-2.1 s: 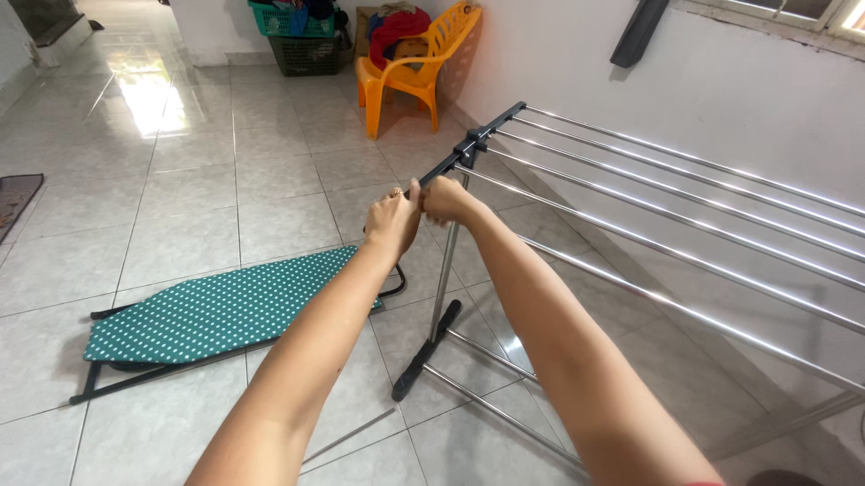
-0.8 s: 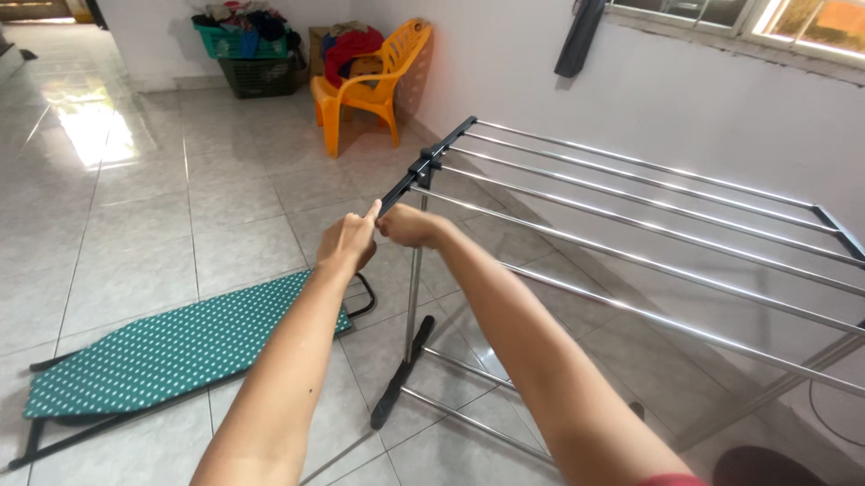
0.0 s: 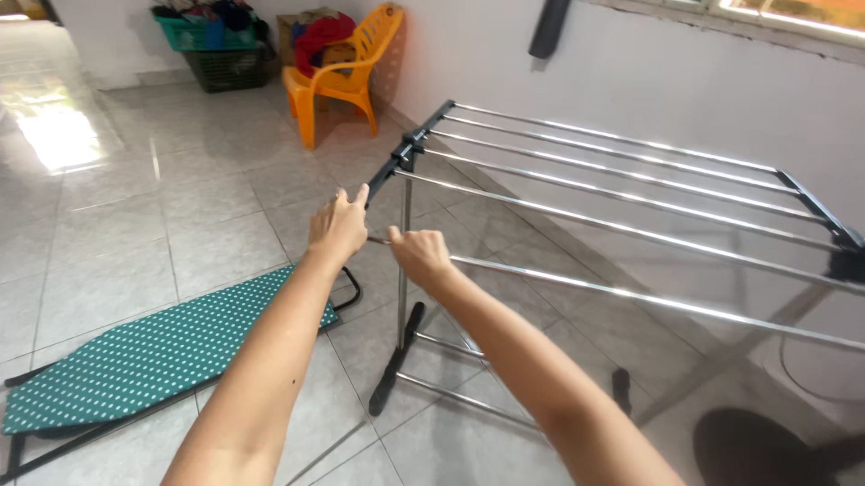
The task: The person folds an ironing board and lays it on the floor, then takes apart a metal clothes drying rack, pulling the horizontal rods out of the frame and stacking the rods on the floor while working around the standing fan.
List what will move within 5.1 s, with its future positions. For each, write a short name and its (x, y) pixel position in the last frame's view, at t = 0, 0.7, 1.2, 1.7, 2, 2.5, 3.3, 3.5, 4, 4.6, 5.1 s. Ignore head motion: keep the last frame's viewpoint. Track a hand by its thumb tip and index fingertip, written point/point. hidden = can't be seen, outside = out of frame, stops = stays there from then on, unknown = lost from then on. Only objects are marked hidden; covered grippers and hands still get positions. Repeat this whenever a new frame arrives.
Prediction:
long chrome metal rod: (588, 286) (631, 283) (624, 271) (650, 268) (645, 296) (644, 260) (477, 328) (407, 365) (243, 440) (201, 463) outside
metal clothes drying rack with black side arms: (588, 243) (614, 250) (599, 230) (616, 231) (615, 227) (604, 226) (586, 242) stops
left hand: (358, 212)/(363, 184) (585, 278)/(582, 268) (789, 310)/(780, 297) (847, 315)/(851, 307) (837, 313)/(832, 332) (828, 310)/(816, 301) (618, 308)/(613, 303) (539, 333)/(531, 326) (291, 420)/(308, 396) (290, 450)/(282, 461) outside
right hand: (404, 246)/(401, 238) (631, 285)/(641, 272) outside outside outside outside (679, 313)/(674, 284) (565, 325)/(568, 321) (423, 356)/(411, 334) (386, 422)/(363, 392) (380, 475)/(368, 442)

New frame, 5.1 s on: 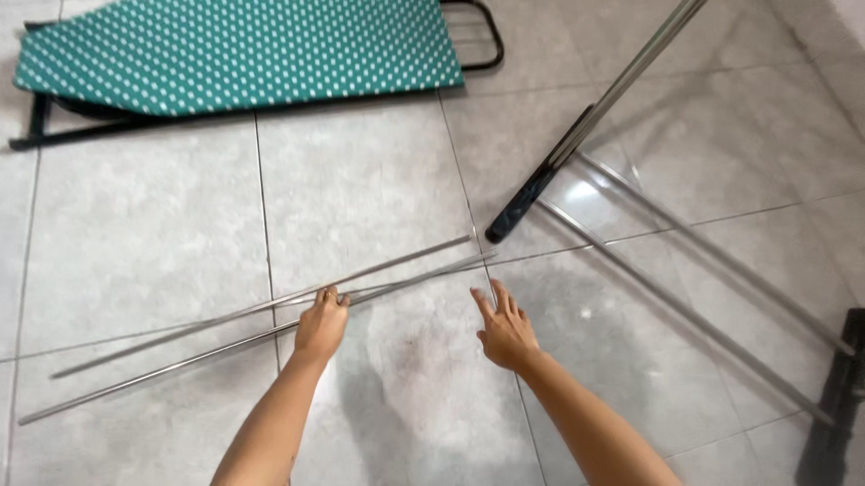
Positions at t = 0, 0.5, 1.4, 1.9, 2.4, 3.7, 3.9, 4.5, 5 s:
long chrome metal rod: (264, 333) (294, 338) (409, 413) stops
metal clothes drying rack with black side arms: (689, 203) (689, 203) (689, 203) (689, 203) (689, 203) outside outside outside outside
left hand: (338, 311)/(342, 298) (323, 314)/(327, 308) (348, 301)/(356, 292) (567, 326)/(584, 312) outside outside outside outside outside
right hand: (482, 335)/(476, 289) (474, 343)/(470, 302) (531, 321)/(527, 296) (809, 382)/(812, 350) outside outside outside outside outside

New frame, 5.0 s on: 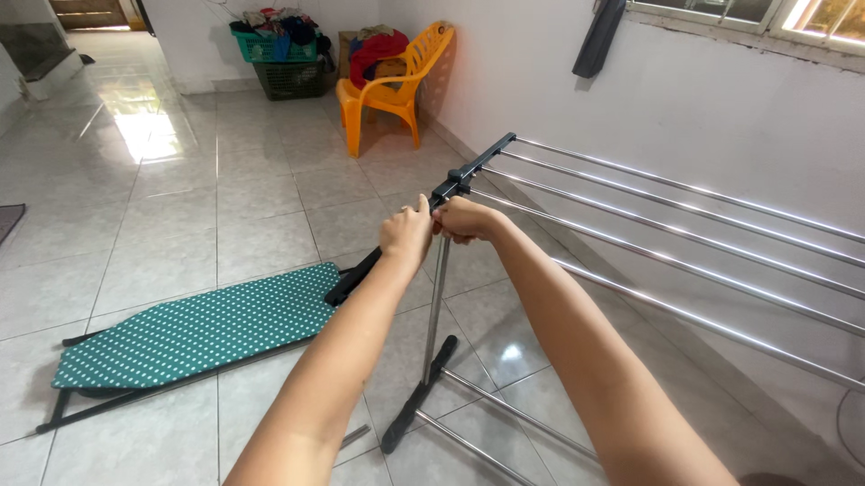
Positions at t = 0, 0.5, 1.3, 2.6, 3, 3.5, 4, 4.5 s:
long chrome metal rod: (657, 306) (653, 300) (655, 310) (656, 313) (664, 326) (666, 326) (665, 321) (669, 319)
metal clothes drying rack with black side arms: (639, 301) (636, 298) (636, 308) (640, 309) (649, 317) (647, 315) (648, 311) (653, 309)
left hand: (422, 223)/(419, 195) (411, 217)/(414, 192) (407, 222)/(415, 195) (411, 222)/(419, 210) (414, 222)/(421, 212) (413, 224)/(418, 214) (414, 217)/(407, 217) (416, 214)/(408, 214)

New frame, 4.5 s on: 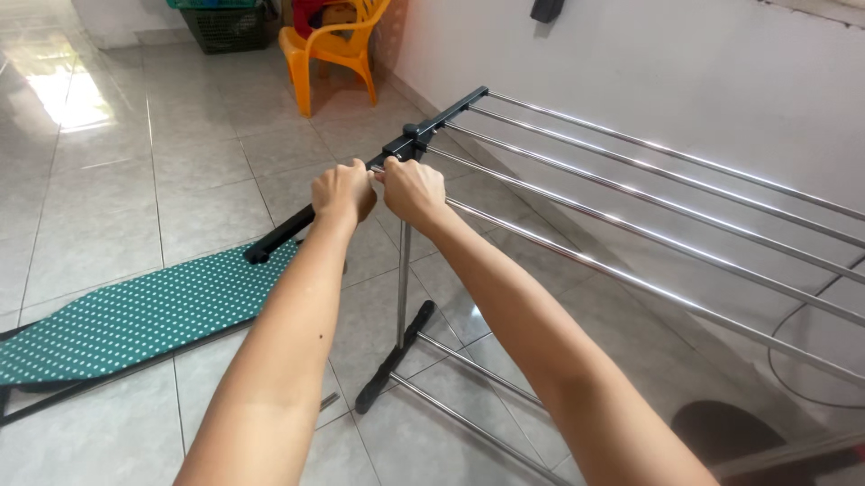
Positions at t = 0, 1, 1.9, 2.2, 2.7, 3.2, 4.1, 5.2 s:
long chrome metal rod: (619, 275) (658, 272) (635, 251) (630, 245) (637, 262) (621, 249) (613, 262) (616, 266)
metal clothes drying rack with black side arms: (605, 266) (655, 283) (614, 249) stops
left hand: (364, 177)/(357, 178) (611, 255)/(622, 252) (824, 323)/(794, 300) (824, 315)/(792, 300) (849, 330)/outside (851, 315)/(841, 324) (826, 320)/(828, 321) (838, 318)/(829, 321)
right hand: (380, 177)/(395, 182) (639, 284)/(666, 267) outside outside outside outside outside outside

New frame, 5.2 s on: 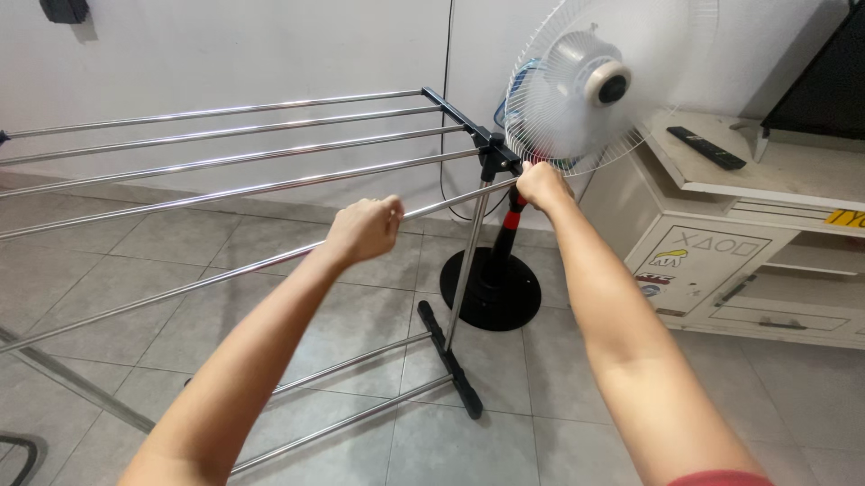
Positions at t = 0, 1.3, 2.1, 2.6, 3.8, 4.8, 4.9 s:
long chrome metal rod: (254, 266) (84, 481) outside outside outside outside outside
metal clothes drying rack with black side arms: (257, 251) (276, 335) stops
left hand: (395, 211)/(396, 215) (225, 357)/(224, 358) outside outside outside outside outside
right hand: (526, 161)/(530, 187) (258, 334)/(259, 328) outside outside outside outside outside

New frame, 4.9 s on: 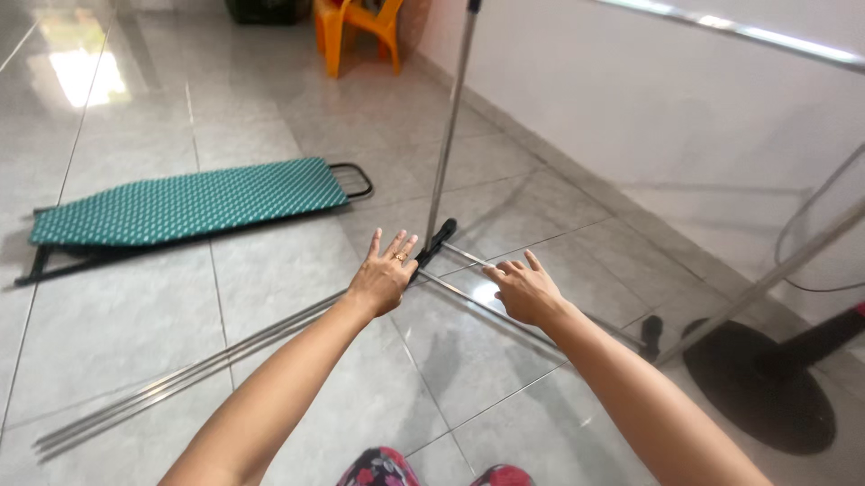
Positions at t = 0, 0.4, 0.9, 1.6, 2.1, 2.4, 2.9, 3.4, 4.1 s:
long chrome metal rod: (740, 9) (740, 9) (740, 9) (747, 37) (722, 33) (695, 34) (703, 33) (747, 27) (733, 64)
metal clothes drying rack with black side arms: (595, 169) (595, 169) (595, 169) (695, 112) (675, 116) (659, 108) (668, 110) (694, 114) (661, 146)
left hand: (396, 279)/(409, 266) (443, 212)/(456, 194) (485, 79)/(495, 59) (464, 70)/(467, 43) (455, 65)/(452, 31) (457, 63)/(453, 32) (466, 70)/(461, 40) (485, 71)/(491, 19) (792, 166)/(791, 143)
right hand: (496, 295)/(484, 268) (532, 218)/(525, 188) (555, 117)/(551, 75) (577, 86)/(562, 70) (479, 73)/(482, 59) (470, 63)/(471, 54) (473, 67)/(480, 52) (566, 93)/(582, 76) outside

